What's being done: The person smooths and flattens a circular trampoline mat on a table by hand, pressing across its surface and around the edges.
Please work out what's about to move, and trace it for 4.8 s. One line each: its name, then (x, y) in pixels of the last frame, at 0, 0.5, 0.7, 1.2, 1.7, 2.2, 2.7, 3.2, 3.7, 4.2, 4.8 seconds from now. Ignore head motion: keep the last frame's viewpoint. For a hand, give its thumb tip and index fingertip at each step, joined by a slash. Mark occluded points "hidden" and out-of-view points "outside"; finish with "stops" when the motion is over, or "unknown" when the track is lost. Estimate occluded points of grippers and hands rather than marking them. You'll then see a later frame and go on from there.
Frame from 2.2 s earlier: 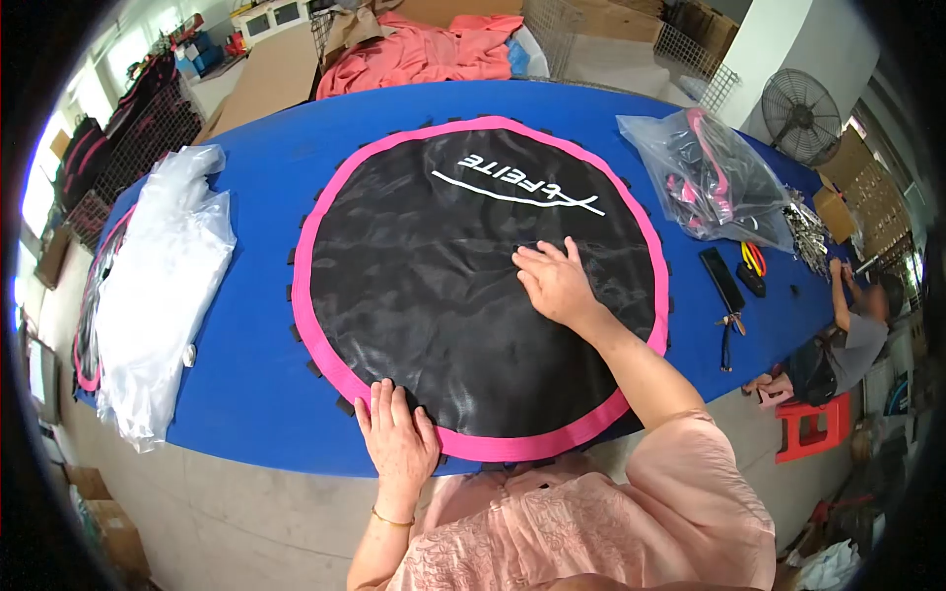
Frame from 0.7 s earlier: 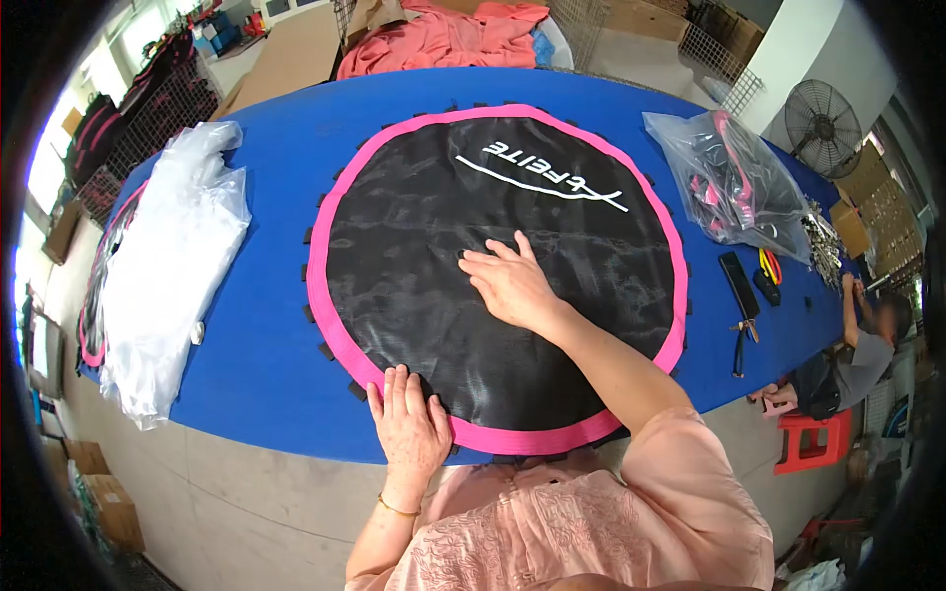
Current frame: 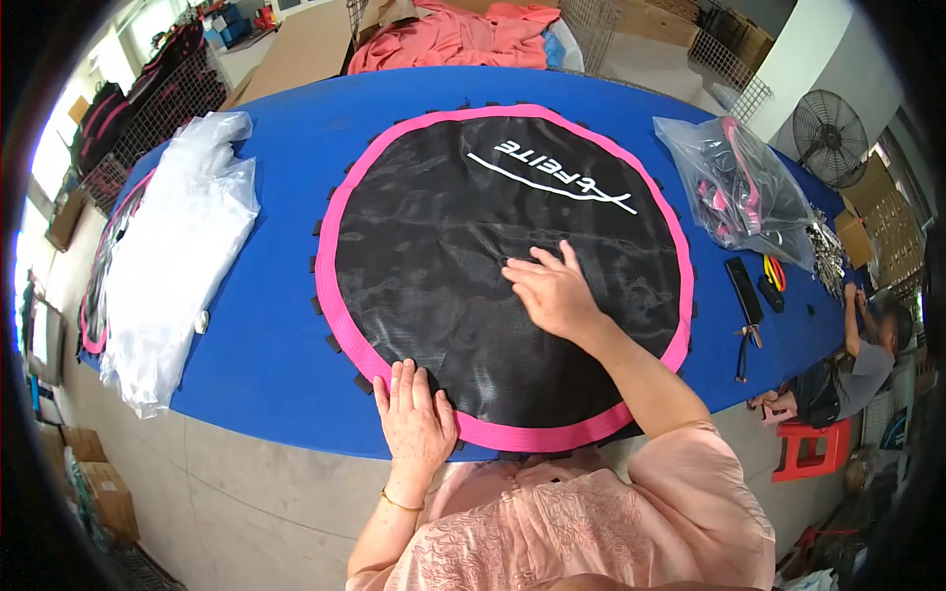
right hand: (517, 290)/(508, 273) (507, 271)/(498, 255) (514, 278)/(503, 261) (503, 267)/(492, 250) (551, 279)/(541, 263) (500, 267)/(488, 250) (531, 280)/(519, 265) (514, 296)/(502, 280) (537, 254)/(529, 237) (502, 267)/(492, 251) (509, 273)/(500, 257)

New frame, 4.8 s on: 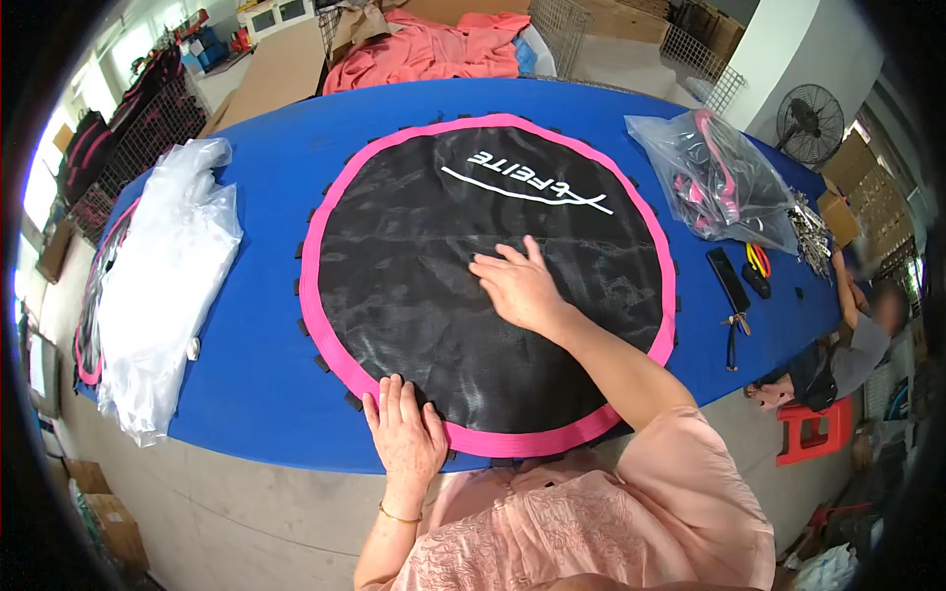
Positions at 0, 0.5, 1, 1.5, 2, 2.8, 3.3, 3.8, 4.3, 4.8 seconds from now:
right hand: (488, 282)/(478, 267) (531, 263)/(527, 245) (606, 255)/(604, 240) (569, 261)/(566, 246) (614, 256)/(615, 242) (610, 342)/(609, 314) (614, 329)/(615, 293) (606, 236)/(610, 213) (585, 231)/(590, 208) (570, 226)/(571, 208)

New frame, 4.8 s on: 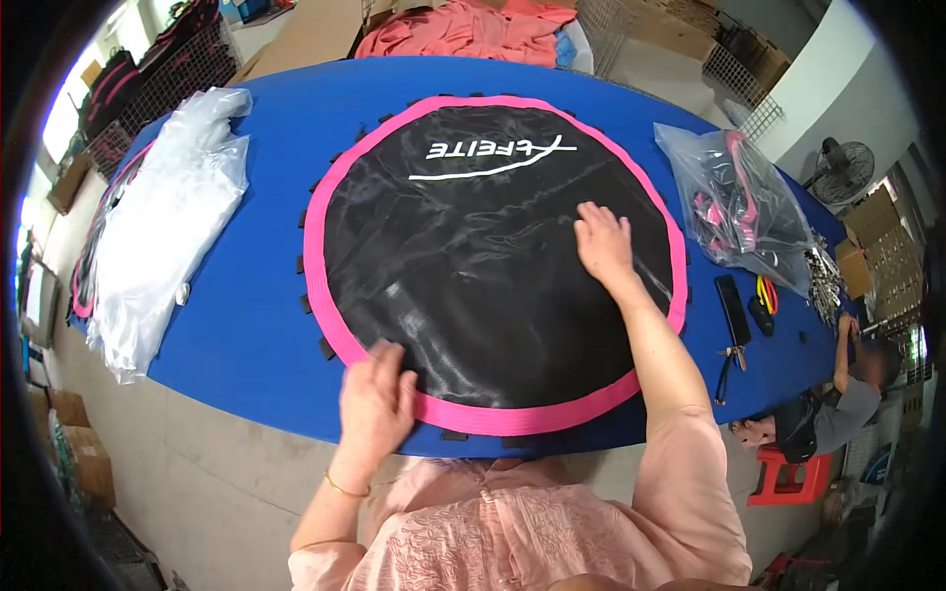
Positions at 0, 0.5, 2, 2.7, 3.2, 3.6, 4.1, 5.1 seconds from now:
left hand: (412, 379)/(394, 348) (380, 342)/(351, 304) stops
right hand: (578, 225)/(582, 207) (457, 280)/(455, 252) (402, 315)/(393, 292) (403, 266)/(397, 244) (443, 212)/(443, 195) (351, 239)/(344, 221) (347, 282)/(335, 268) (405, 240)/(380, 221)

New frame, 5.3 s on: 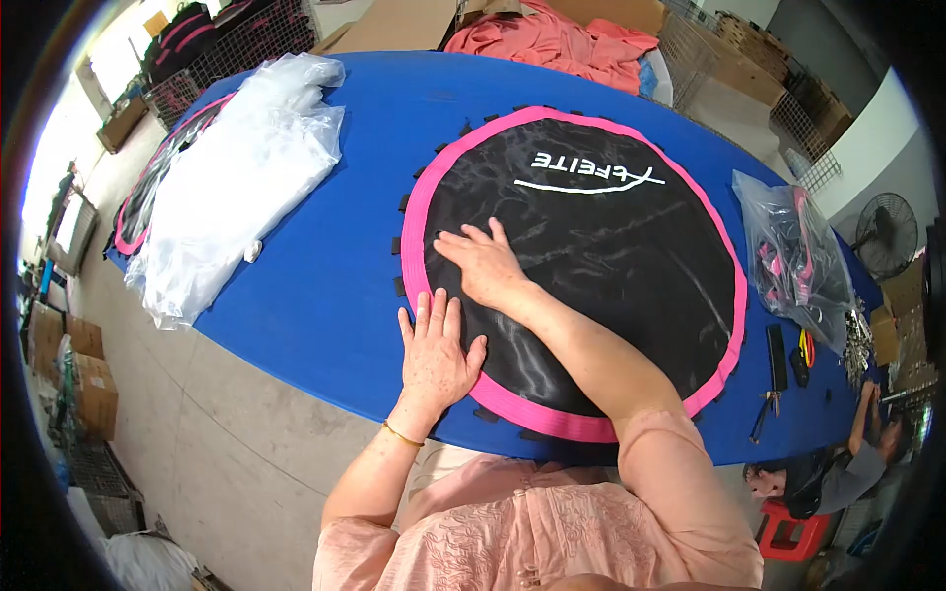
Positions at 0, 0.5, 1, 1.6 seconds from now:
left hand: (481, 339)/(450, 298) (472, 335)/(436, 298) (468, 335)/(432, 297) (448, 335)/(431, 301)
right hand: (468, 264)/(442, 242) (457, 280)/(433, 260) (506, 252)/(481, 224) (484, 320)/(446, 301)

